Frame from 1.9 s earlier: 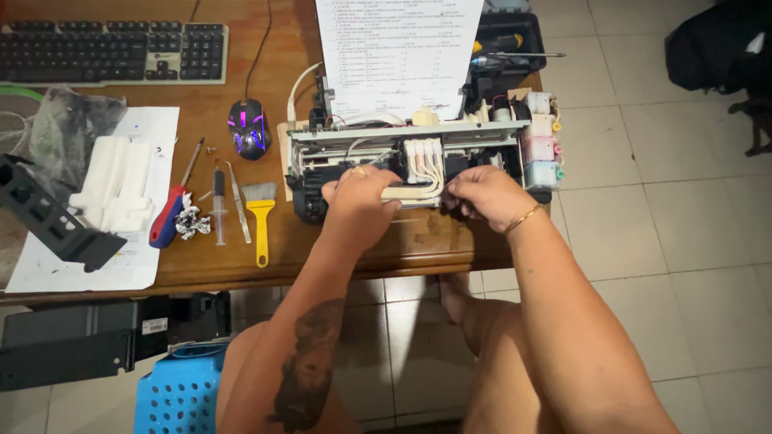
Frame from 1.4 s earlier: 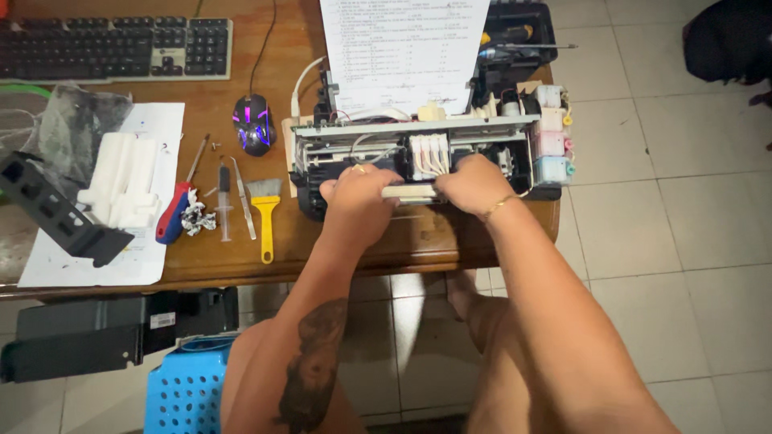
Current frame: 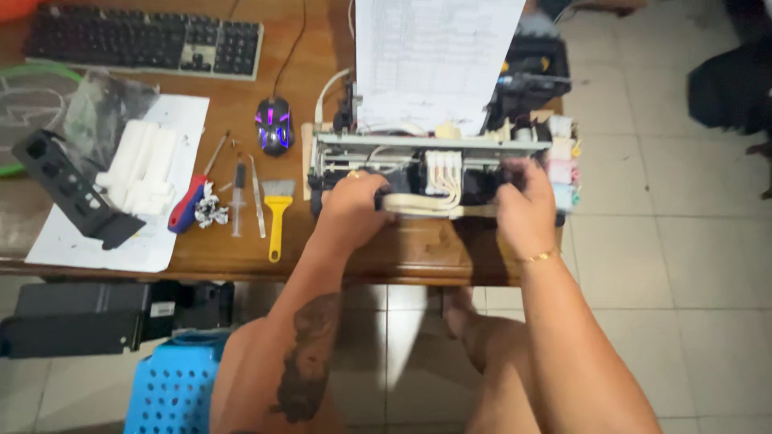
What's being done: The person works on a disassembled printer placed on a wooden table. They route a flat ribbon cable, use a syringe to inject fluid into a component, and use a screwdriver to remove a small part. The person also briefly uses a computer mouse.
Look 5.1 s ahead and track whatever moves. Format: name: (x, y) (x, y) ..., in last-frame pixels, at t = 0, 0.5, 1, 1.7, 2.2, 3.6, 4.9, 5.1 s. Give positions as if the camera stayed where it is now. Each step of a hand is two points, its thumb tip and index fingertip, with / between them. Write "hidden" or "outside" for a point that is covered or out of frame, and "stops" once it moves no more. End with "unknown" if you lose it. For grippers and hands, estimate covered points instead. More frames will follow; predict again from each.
print head carriage with white ink tubes: (443, 174) (426, 159) (422, 169) (499, 165) (521, 169) hidden (516, 182) (516, 182)
clear plastic syringe with dark ink: hidden (556, 232) hidden hidden hidden (443, 174) (542, 191) (545, 179)
left hand: (393, 219)/(385, 191) (389, 167)/(386, 155) (416, 182)/(399, 177) (498, 181)/(478, 181) (515, 189)/(498, 187) (247, 146)/(253, 140) (313, 127)/(315, 119) (357, 146)/(356, 142)
right hand: (506, 188)/(506, 159) (573, 202)/(569, 194) (572, 141)/(539, 132) (584, 136)/(558, 125) (581, 140)/(555, 129) (468, 174)/(464, 166) (535, 203)/(531, 182) (540, 188)/(530, 169)

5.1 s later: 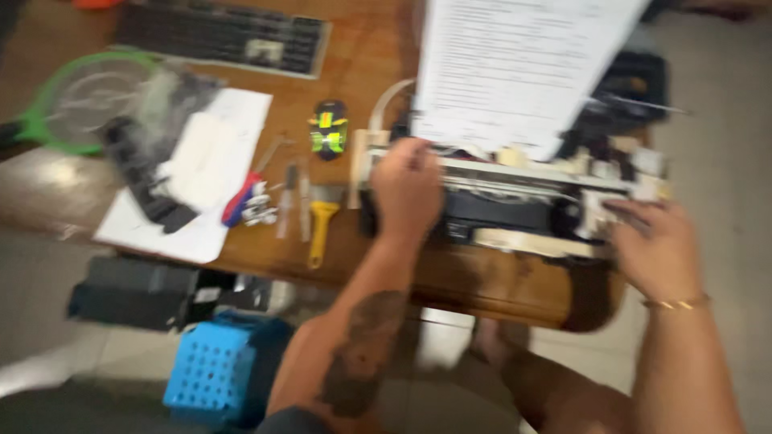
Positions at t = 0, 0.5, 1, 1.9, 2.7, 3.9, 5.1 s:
clear plastic syringe with dark ink: (627, 217) (641, 201) hidden hidden hidden hidden (659, 148)
left hand: (429, 153)/(427, 149) (436, 147)/(438, 141) (442, 133)/(443, 131) (538, 157)/(533, 128) (616, 140)/(609, 118) (605, 130)/(598, 114) (621, 125)/(625, 112)
right hand: (619, 226)/(611, 202) (623, 203)/(624, 192) (595, 147)/(599, 131) (618, 74)/(613, 64) (656, 85)/(639, 91) (594, 108)/(601, 86) (652, 167)/(663, 150)

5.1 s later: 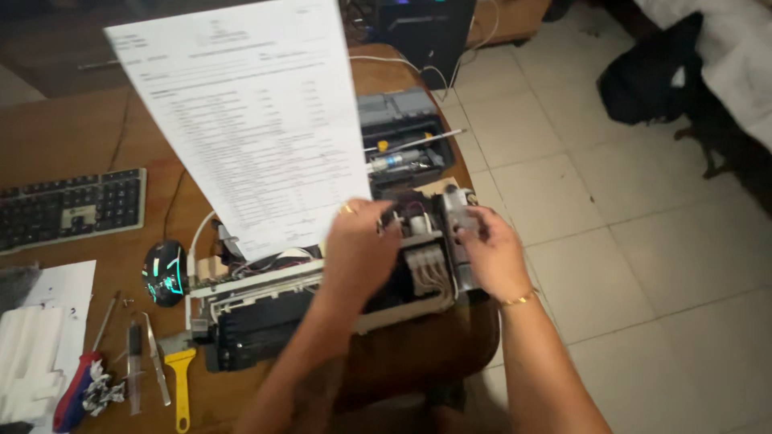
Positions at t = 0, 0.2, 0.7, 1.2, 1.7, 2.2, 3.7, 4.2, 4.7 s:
clear plastic syringe with dark ink: (460, 215) (461, 211) (460, 217) (466, 215) (475, 209) (450, 231) (442, 234) (438, 234) (440, 228)
left hand: (394, 225)/(396, 211) (408, 188)/(405, 186) (405, 193)/(404, 187) (402, 203)/(405, 190) (420, 200)/(425, 202) (415, 238)/(415, 227) (410, 233)/(409, 228) (406, 233)/(410, 234) (412, 231)/(412, 224)
right hand: (460, 232)/(464, 215) (469, 220)/(463, 215) (456, 226)/(459, 223) (458, 221)/(464, 220) (467, 216)/(473, 217) (447, 240)/(444, 230) (438, 240)/(438, 229) (436, 241)/(438, 230) (437, 233)/(436, 222)

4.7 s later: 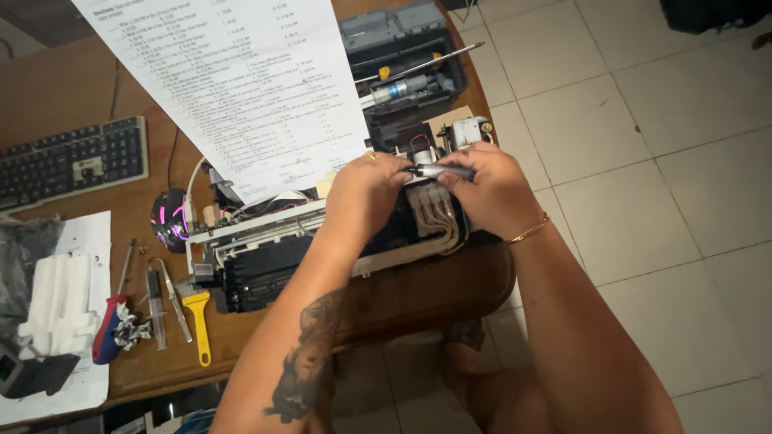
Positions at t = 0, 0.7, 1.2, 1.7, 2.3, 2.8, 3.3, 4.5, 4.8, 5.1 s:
clear plastic syringe with dark ink: (442, 171) (437, 169) (439, 171) (435, 169) (439, 167) (440, 170) (442, 174) (473, 154) (465, 157) (458, 160)
left hand: (410, 175)/(410, 169) (403, 171)/(409, 171) (406, 171)/(404, 169) (405, 169)/(402, 163) (406, 167)/(404, 157) (407, 164)/(405, 157) (406, 168)/(403, 153) (465, 184)/(468, 187) (466, 183)/(476, 179) (472, 181)/(476, 173)
right hand: (438, 177)/(437, 165) (434, 176)/(437, 166) (433, 176)/(434, 168) (442, 169)/(442, 150) (474, 172)/(475, 169) (475, 175)/(487, 172) (475, 179)/(492, 182) (472, 180)/(467, 163) stops

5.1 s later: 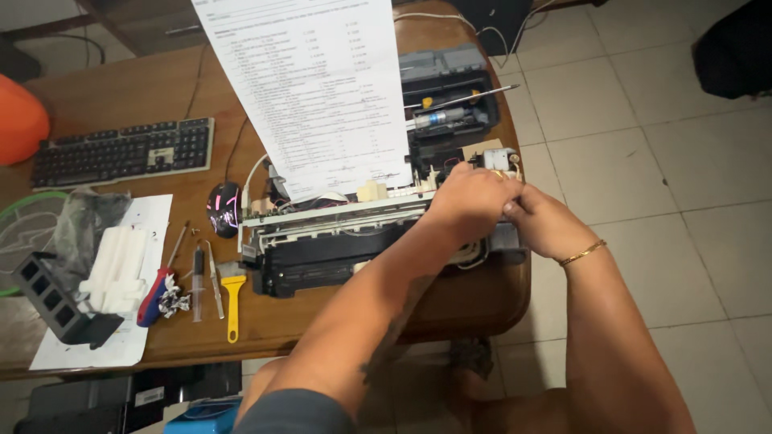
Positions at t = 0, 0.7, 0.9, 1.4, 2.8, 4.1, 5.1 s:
clear plastic syringe with dark ink: (489, 184) (473, 190) (478, 193) (474, 195) (480, 194) (485, 196) (487, 195)
left hand: (502, 203)/(506, 196) (370, 218)/(364, 204) (366, 222)/(364, 208) (370, 217)/(367, 202) (423, 225)/(411, 234) stops
right hand: (501, 204)/(497, 190) (495, 203)/(495, 203) (499, 207)/(503, 210) (496, 207)/(502, 219) (499, 207)/(505, 220) stops

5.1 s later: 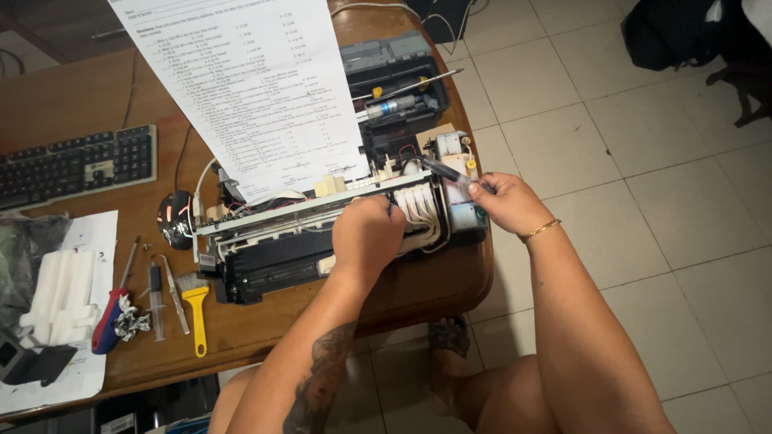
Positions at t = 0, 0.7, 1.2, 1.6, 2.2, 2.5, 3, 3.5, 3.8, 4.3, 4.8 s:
print head carriage with white ink tubes: (415, 205) (416, 205) (416, 205) (416, 205) (360, 225) (340, 233) (339, 232) (345, 228) (361, 219) (424, 204) (426, 201)
left hand: (394, 208)/(386, 221) (395, 208)/(387, 218) (396, 208)/(387, 220) (397, 208)/(387, 220) (343, 224)/(329, 236) (324, 231)/(310, 241) (320, 234)/(310, 241) (324, 230)/(315, 237) (344, 223)/(332, 227) (418, 214)/(397, 211) (410, 160)/(413, 141)
right hand: (469, 186)/(476, 200) (470, 188)/(476, 200) (471, 187)/(476, 200) (471, 187)/(476, 201) (470, 187)/(477, 200) (468, 188)/(477, 201) (465, 186)/(480, 201) (478, 184)/(482, 200) (486, 182)/(487, 195) (485, 182)/(487, 193) (480, 185)/(483, 186)

